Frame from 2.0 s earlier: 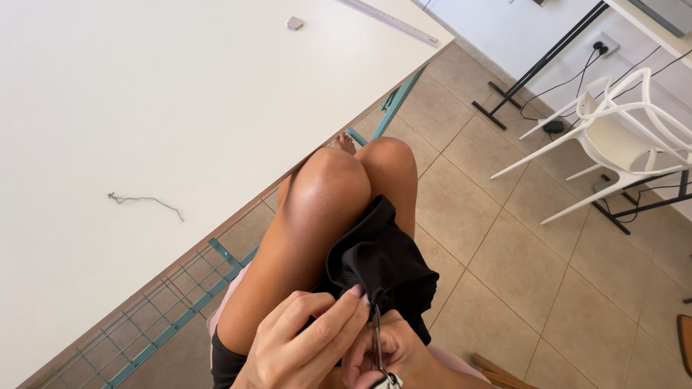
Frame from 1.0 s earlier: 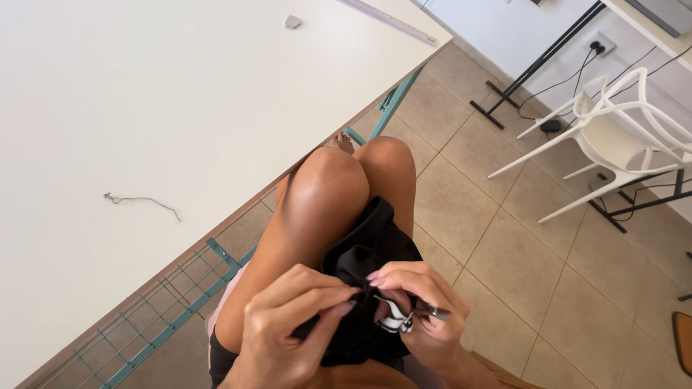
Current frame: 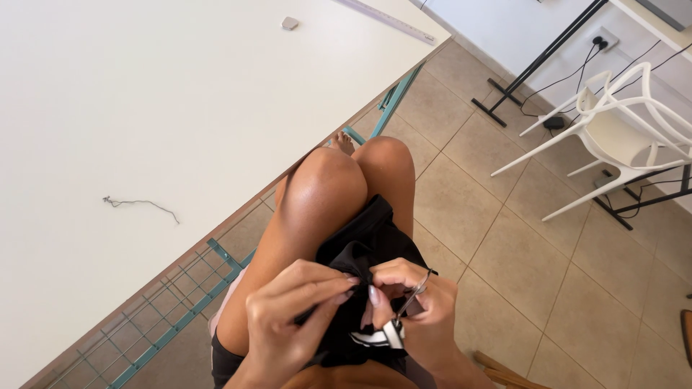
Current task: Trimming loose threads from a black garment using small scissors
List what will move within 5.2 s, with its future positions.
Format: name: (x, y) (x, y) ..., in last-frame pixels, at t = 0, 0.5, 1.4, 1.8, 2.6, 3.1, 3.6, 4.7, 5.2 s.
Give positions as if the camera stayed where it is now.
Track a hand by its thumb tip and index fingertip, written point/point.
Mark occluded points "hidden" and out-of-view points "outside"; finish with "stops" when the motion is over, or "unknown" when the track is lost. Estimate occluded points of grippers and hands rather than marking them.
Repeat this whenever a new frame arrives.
black garment: (368, 264) (370, 260) (367, 266) (370, 264) (379, 274) (382, 275) (381, 275) (370, 273) (374, 272)
small scissors with black-and-white handles: (398, 318) (372, 321) (404, 314) (401, 319) (392, 357) (392, 356) (384, 358) (412, 316) (405, 330)
left hand: (343, 290)/(355, 286) (339, 280)/(340, 278) (349, 303)/(342, 309) (347, 312)/(344, 326) (338, 303)/(346, 318) (341, 309)/(349, 323) (344, 308)/(352, 324) (344, 309)/(346, 310) (360, 306)/(362, 308)
right hand: (372, 283)/(371, 293) (355, 284)/(357, 277) (366, 295)/(361, 286) (360, 314)/(368, 297) outside outside outside (373, 304)/(374, 281) (379, 295)/(377, 296)

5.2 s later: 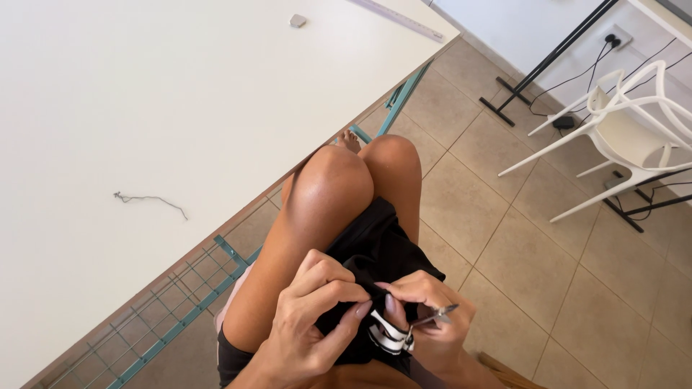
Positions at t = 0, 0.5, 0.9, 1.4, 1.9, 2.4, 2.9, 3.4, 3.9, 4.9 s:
small scissors with black-and-white handles: (411, 326) (413, 325) (403, 303) (396, 356) (389, 355) (378, 353) (381, 352) (403, 326) (397, 335) (387, 356)
left hand: (366, 302)/(368, 303) (363, 307)/(365, 306) (345, 314)/(356, 319) (350, 304)/(357, 313) (348, 306)/(354, 314) (345, 304)/(354, 314) (350, 310)/(362, 320) (360, 303)/(360, 307) (371, 311)/(359, 299) (354, 302)/(351, 316)
right hand: (385, 292)/(383, 292) (377, 306)/(373, 292) (366, 307)/(375, 307) outside outside (339, 376)/(342, 384) (339, 374)/(343, 385) (368, 296)/(368, 296) (376, 288)/(369, 287) outside

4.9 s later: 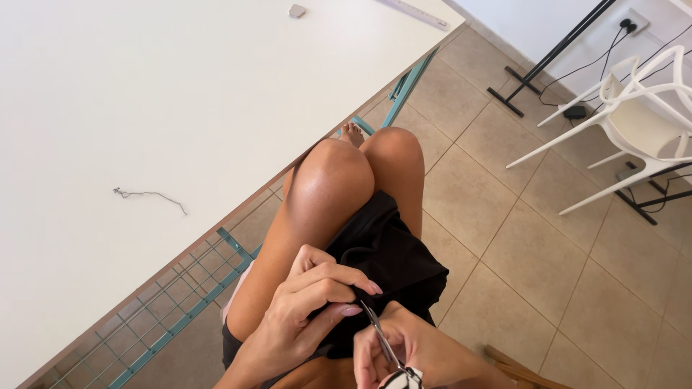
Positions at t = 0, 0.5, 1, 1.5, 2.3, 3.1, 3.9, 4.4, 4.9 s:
black garment: (387, 267) (389, 268) (388, 268) (389, 268) (389, 269) (376, 264) (383, 265) (375, 260) (386, 271)
small scissors with black-and-white handles: (389, 351) (388, 354) (380, 351) (382, 348) (383, 348) (415, 319) (390, 338) (407, 310) (393, 360)
left hand: (353, 298)/(351, 312) (354, 306)/(364, 316) (350, 303)/(351, 316) (350, 307)/(355, 313) (348, 308)/(355, 312) (362, 309)/(362, 304) (354, 294)/(353, 290) (356, 308)/(355, 314) (349, 295)/(344, 310)
right hand: outside/(370, 387) outside/(360, 386) (338, 381)/(336, 378) (340, 382)/(334, 369) (346, 383)/(344, 380) (371, 298)/(371, 290) (375, 294)/(367, 292) (374, 297)/(370, 293) outside

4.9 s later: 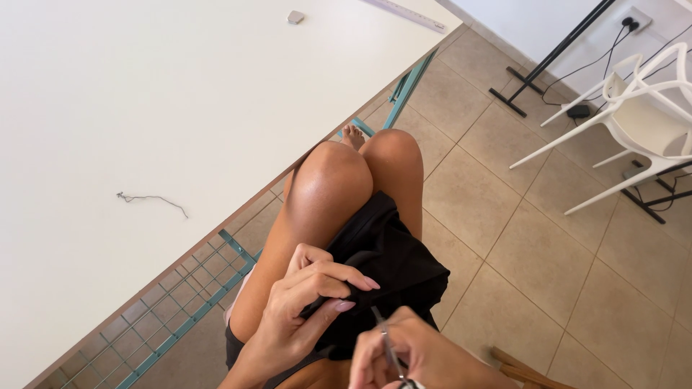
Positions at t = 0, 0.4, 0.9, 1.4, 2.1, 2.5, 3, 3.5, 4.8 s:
small scissors with black-and-white handles: (394, 358) (386, 353) (382, 354) (372, 353) (387, 358) (385, 358) (418, 363) (410, 322) (376, 352)
left hand: (348, 293)/(344, 308) (347, 295)/(353, 309) (352, 297)/(354, 310) (350, 296)/(359, 310) (347, 302)/(359, 310) (347, 305)/(360, 315) (348, 304)/(353, 313) (349, 292)/(353, 291) (347, 298)/(354, 301)
right hand: outside outside outside/(352, 385) (333, 378)/(340, 383) outside outside (386, 388)/(358, 378) (380, 284)/(378, 285) (336, 377)/(354, 345)

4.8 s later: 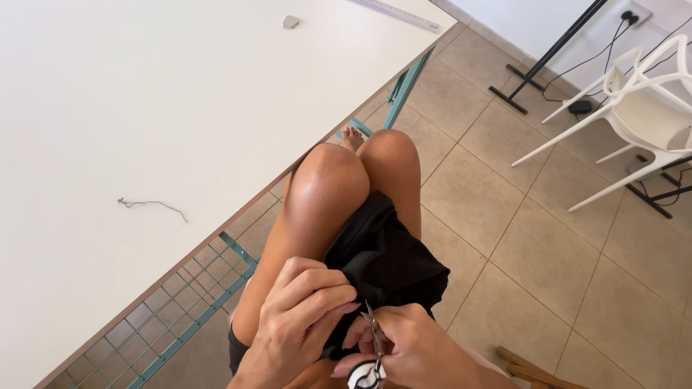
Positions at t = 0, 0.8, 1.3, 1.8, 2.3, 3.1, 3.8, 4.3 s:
small scissors with black-and-white handles: (376, 351) (377, 350) (381, 354) (380, 353) (380, 348) (406, 327) (405, 328) (409, 321)
right hand: (337, 377)/(354, 345) (346, 365)/(352, 346) (343, 380)/(347, 358) (349, 369)/(352, 354) (355, 355)/(347, 354) (376, 287)/(373, 288) stops

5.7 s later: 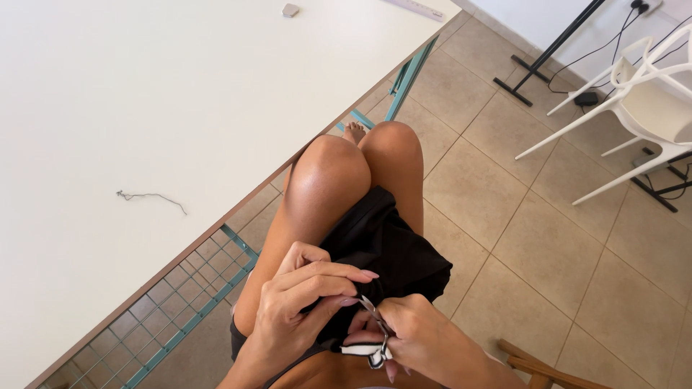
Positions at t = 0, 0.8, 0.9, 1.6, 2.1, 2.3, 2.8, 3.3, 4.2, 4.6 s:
small scissors with black-and-white handles: (382, 337) (383, 342) (382, 343) (377, 340) (379, 342) (380, 344) (381, 345) (382, 345) (383, 339) (411, 321)
right hand: (356, 347)/(361, 344) (354, 349)/(352, 344) (351, 359)/(355, 350) (345, 341)/(343, 341) (344, 351)/(348, 349) (361, 364)/(347, 347) (366, 363)/(351, 345) (344, 363)/(347, 352) (351, 349)/(350, 347) (368, 302)/(374, 283)

